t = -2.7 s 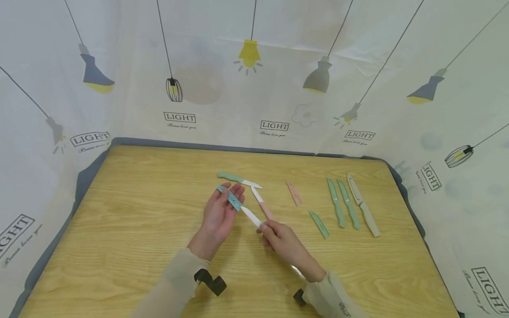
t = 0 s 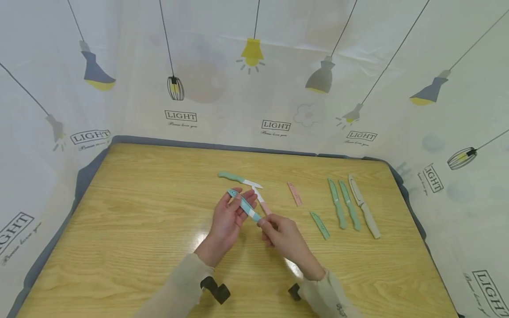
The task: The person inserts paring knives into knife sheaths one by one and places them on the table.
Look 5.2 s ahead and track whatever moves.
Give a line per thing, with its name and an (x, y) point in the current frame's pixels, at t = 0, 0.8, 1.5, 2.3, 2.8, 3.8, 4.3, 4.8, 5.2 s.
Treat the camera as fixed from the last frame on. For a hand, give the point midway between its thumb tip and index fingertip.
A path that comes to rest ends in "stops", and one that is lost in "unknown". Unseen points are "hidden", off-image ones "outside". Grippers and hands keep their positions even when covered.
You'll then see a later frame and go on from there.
blue-handled paring knife: (259, 220) (260, 221) (263, 218) (308, 203) (324, 196) stops
blue knife sheath: (242, 202) (243, 206) (252, 205) (302, 189) (320, 182) (321, 187) stops
left hand: (242, 190) (242, 193) (248, 195) (224, 187) (214, 186) (208, 189) (209, 189) (210, 189) (215, 189)
right hand: (259, 222) (260, 219) (269, 223) (308, 210) (323, 203) (326, 207) (325, 208) (325, 204) (324, 203)

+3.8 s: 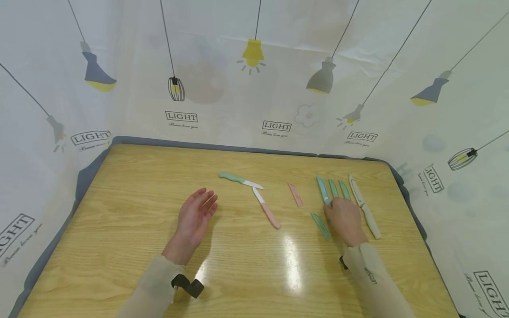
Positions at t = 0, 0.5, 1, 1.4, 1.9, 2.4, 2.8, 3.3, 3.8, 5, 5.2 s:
pink knife sheath: (296, 195) (296, 195) (296, 195) (296, 195) (296, 195) (296, 195) hidden hidden hidden (285, 183) (271, 178)
left hand: (209, 190) (210, 190) (211, 190) (216, 190) (254, 189) (289, 185) (296, 190) (299, 192) (294, 194) (285, 184) (273, 180)
right hand: (326, 208) (326, 208) (326, 204) (324, 204) (326, 206) (330, 207) (330, 209) (327, 208) (327, 208) (320, 209) (316, 209)

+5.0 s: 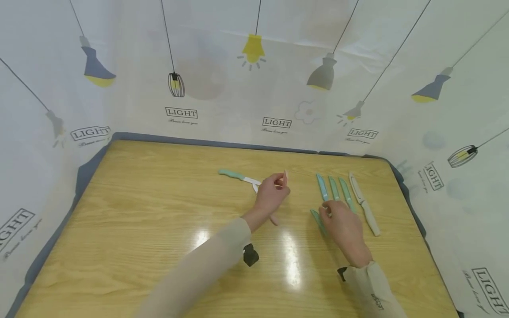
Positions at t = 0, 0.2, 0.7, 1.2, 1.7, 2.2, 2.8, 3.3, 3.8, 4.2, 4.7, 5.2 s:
pink-handled paring knife: (266, 208) (266, 208) (266, 208) (266, 208) (264, 203) (264, 204) (270, 202) (277, 205) (275, 210) (269, 215) (265, 218) (264, 217)
pink knife sheath: (285, 179) (271, 175) (239, 185) (224, 192) (222, 194) (222, 196) (222, 195) (223, 195) (226, 193) (230, 192) (233, 192) (235, 192)
left hand: (285, 180) (272, 176) (244, 182) (228, 186) (227, 189) (226, 190) (225, 190) (228, 190) (233, 187) (236, 186) (240, 186) (241, 186)
right hand: (319, 206) (316, 206) (298, 202) (278, 197) (268, 207) (269, 207) (273, 205) (277, 207) (274, 211) (268, 215) (265, 217) (265, 217)

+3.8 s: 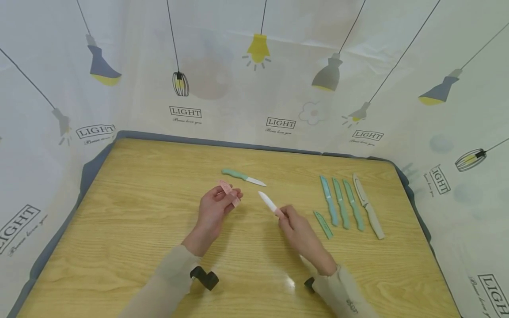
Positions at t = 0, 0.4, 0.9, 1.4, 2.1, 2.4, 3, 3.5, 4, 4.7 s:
pink-handled paring knife: (278, 211) (271, 216) (268, 219) (267, 218) (265, 216) (264, 215) (264, 214) (265, 212) (265, 211) (272, 211)
pink knife sheath: (229, 193) (232, 192) (236, 192) (238, 192) (240, 192) (243, 194) (248, 195) (250, 196) (252, 197) (261, 196)
left hand: (236, 187) (239, 186) (243, 186) (244, 186) (248, 187) (251, 189) (254, 191) (257, 192) (259, 193) (265, 192)
right hand: (277, 212) (271, 216) (268, 218) (267, 218) (264, 216) (264, 215) (264, 213) (263, 212) (263, 211) (275, 213)

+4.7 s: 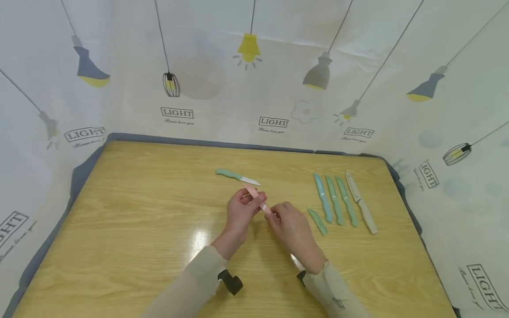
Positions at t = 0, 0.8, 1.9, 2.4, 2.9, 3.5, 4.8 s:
pink-handled paring knife: (266, 209) (309, 191) (310, 195) stops
pink knife sheath: (255, 195) (304, 178) (307, 183) stops
green knife sheath: (318, 222) (318, 222) (318, 222) (318, 222) (318, 222) (309, 221) (272, 220)
left hand: (260, 191) (246, 189) (241, 192) (238, 192) (237, 185) (234, 187) (253, 195)
right hand: (269, 211) (308, 196) (308, 204) (311, 204) (311, 198) (306, 228) (289, 215)

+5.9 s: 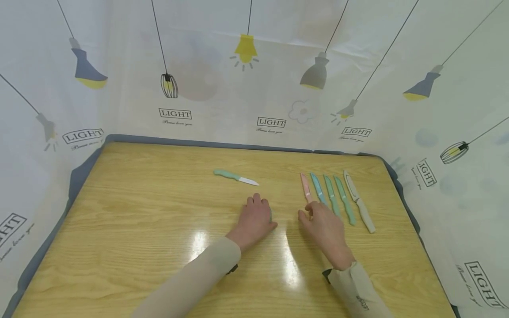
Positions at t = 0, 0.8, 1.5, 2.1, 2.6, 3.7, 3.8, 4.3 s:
green knife sheath: (271, 218) (268, 207) (236, 200) (224, 198) (215, 199) (201, 203) (200, 203) (197, 206)
left hand: (269, 215) (262, 208) (237, 199) (227, 197) (220, 195) (203, 191) (202, 192) (200, 194)
right hand: (302, 209) (299, 209) (288, 202) (280, 199) (268, 191) (246, 181) (242, 179) (226, 170)

